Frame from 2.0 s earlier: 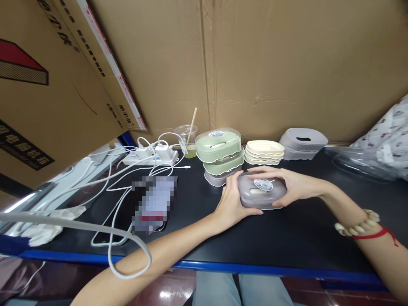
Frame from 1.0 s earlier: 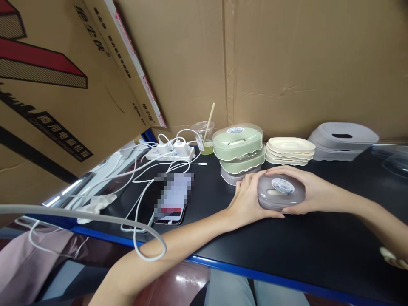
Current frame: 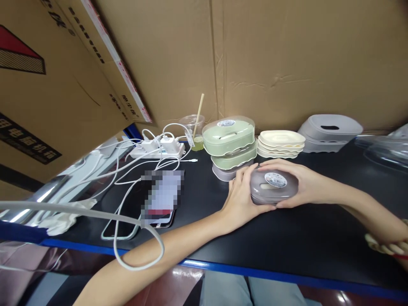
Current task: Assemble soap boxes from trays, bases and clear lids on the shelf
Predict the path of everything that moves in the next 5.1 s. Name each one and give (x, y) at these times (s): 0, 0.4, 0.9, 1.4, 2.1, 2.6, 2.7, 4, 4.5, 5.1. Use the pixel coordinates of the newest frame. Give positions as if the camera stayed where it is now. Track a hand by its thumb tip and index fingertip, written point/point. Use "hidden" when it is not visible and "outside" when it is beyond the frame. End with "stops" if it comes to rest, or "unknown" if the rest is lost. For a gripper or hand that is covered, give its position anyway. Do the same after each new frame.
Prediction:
grey soap box with clear lid: (273, 186) (275, 185) (287, 187) (298, 200) (294, 185) (282, 183) (274, 182) (255, 184) (257, 179) (256, 191)
grey slotted soap box base: (331, 128) (331, 128) (331, 128) (331, 128) (331, 128) (331, 128) (331, 128) (331, 128) (334, 126) (364, 115)
left hand: (274, 210)/(258, 166) (275, 207)/(260, 168) (274, 208)/(266, 171) (285, 220)/(273, 178) (284, 209)/(265, 166) (251, 170)/(226, 140) (236, 156)/(201, 132) (232, 161)/(212, 145) (269, 199)/(276, 194) (236, 163)/(238, 160)
right hand: (275, 206)/(256, 172) (271, 203)/(256, 170) (309, 146)/(302, 138) (365, 153)/(383, 141) (302, 160)/(272, 162) (289, 159)/(267, 158) (285, 160)/(264, 160) (279, 170)/(275, 152) (335, 143)/(330, 131) (344, 135)/(338, 127)

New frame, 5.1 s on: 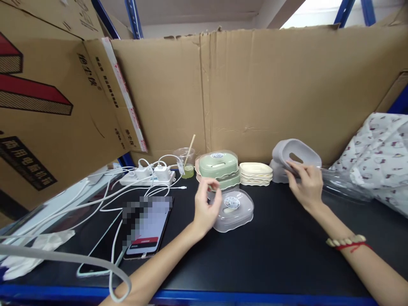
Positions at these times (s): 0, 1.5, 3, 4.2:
grey slotted soap box base: (296, 157) (239, 190) (250, 200) (241, 192)
cream soap tray: (256, 168) (263, 163) (250, 178) (238, 191)
left hand: (217, 189)/(218, 187) (208, 182)/(219, 178) (237, 191)/(235, 186) (229, 182)/(228, 180)
right hand: (287, 169)/(284, 163) (278, 176)/(272, 176) (264, 188)/(256, 180) (296, 168)/(296, 160)

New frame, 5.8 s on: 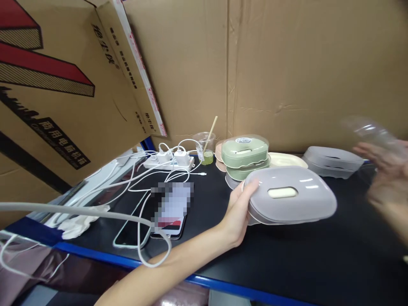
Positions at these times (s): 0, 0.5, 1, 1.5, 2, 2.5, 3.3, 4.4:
grey slotted soap box base: (290, 196) (294, 197) (294, 194) (289, 195) (291, 201) (288, 201) (276, 190) (261, 190)
cream soap tray: (282, 193) (286, 195) (283, 190) (283, 190) (284, 196) (282, 196) (269, 188) (259, 189)
clear lid with sticker: hidden (305, 190) (306, 192) (297, 195) (300, 204) (296, 204) (281, 187) (265, 184)
left hand: (259, 177)/(265, 176) (265, 175)/(277, 180) (280, 187)/(267, 172) (280, 200)/(266, 177) (289, 202)/(270, 179) (284, 196)/(269, 178) (260, 170)/(263, 172) (253, 183)/(234, 180)

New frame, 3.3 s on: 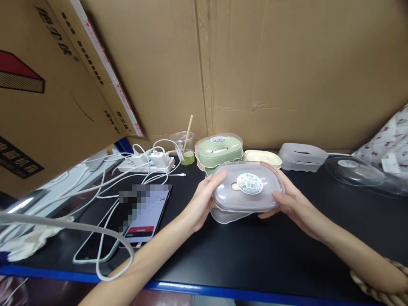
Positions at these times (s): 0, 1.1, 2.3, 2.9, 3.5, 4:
grey slotted soap box base: (247, 188) (236, 188) stops
clear lid with sticker: (249, 185) (237, 182) stops
cream soap tray: (263, 157) (263, 157) (263, 156) (263, 160) (271, 165) (276, 168)
left hand: (228, 170)/(235, 171) (225, 182)/(210, 180) unknown
right hand: (268, 191)/(258, 161) (256, 201)/(250, 169) (269, 167)/(263, 162) (269, 168)/(262, 166) (275, 173)/(268, 170) (277, 181)/(273, 175)

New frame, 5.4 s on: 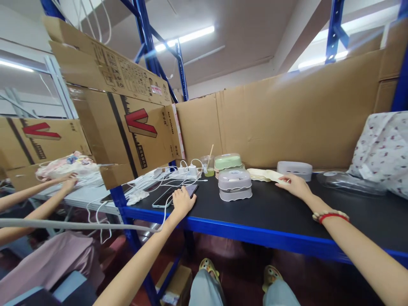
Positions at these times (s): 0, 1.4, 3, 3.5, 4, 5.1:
cream soap tray: (274, 176) (275, 163) (276, 167) (273, 169) (271, 169) (261, 157)
grey slotted soap box base: (295, 168) (295, 168) (295, 168) (295, 168) (295, 168) (285, 165)
left hand: (192, 194)/(183, 191) (266, 188)/(266, 179) (196, 181)/(190, 181) (205, 173)/(201, 173) (236, 192)/(229, 173) (255, 165)/(253, 162)
right hand: (276, 184)/(277, 182) (277, 173)/(274, 171) (277, 174)/(276, 173) (275, 176)/(272, 174) (274, 178)/(269, 176) (275, 162)/(277, 155)

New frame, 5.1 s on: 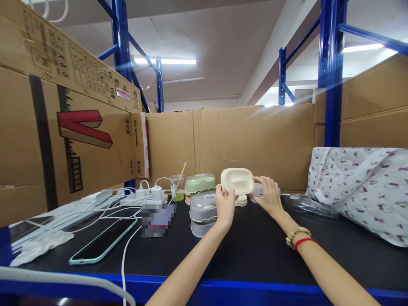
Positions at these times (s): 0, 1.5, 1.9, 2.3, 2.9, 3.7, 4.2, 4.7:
cream soap tray: (237, 181) (226, 182) (237, 189) (238, 188) (239, 192) (263, 237) (266, 230) (260, 223)
grey slotted soap box base: (258, 190) (226, 180) (239, 187) (240, 188) (239, 193) (268, 242) (267, 233) (262, 228)
clear lid with sticker: (307, 205) (307, 205) (307, 205) (307, 205) (307, 205) (298, 202) (301, 194) (261, 219)
left hand: (231, 191)/(229, 187) (223, 184)/(217, 175) (240, 195)/(228, 180) (238, 194)/(228, 181) (231, 188)/(226, 182) (252, 219)/(256, 214) (253, 220)/(252, 216) (235, 206)/(250, 214)
right hand: (250, 187)/(252, 179) (236, 194)/(234, 183) (245, 182)/(248, 185) (248, 184)/(248, 185) (248, 183)/(244, 183) (283, 208)/(288, 200) (288, 191)/(295, 189) (273, 216)/(261, 207)

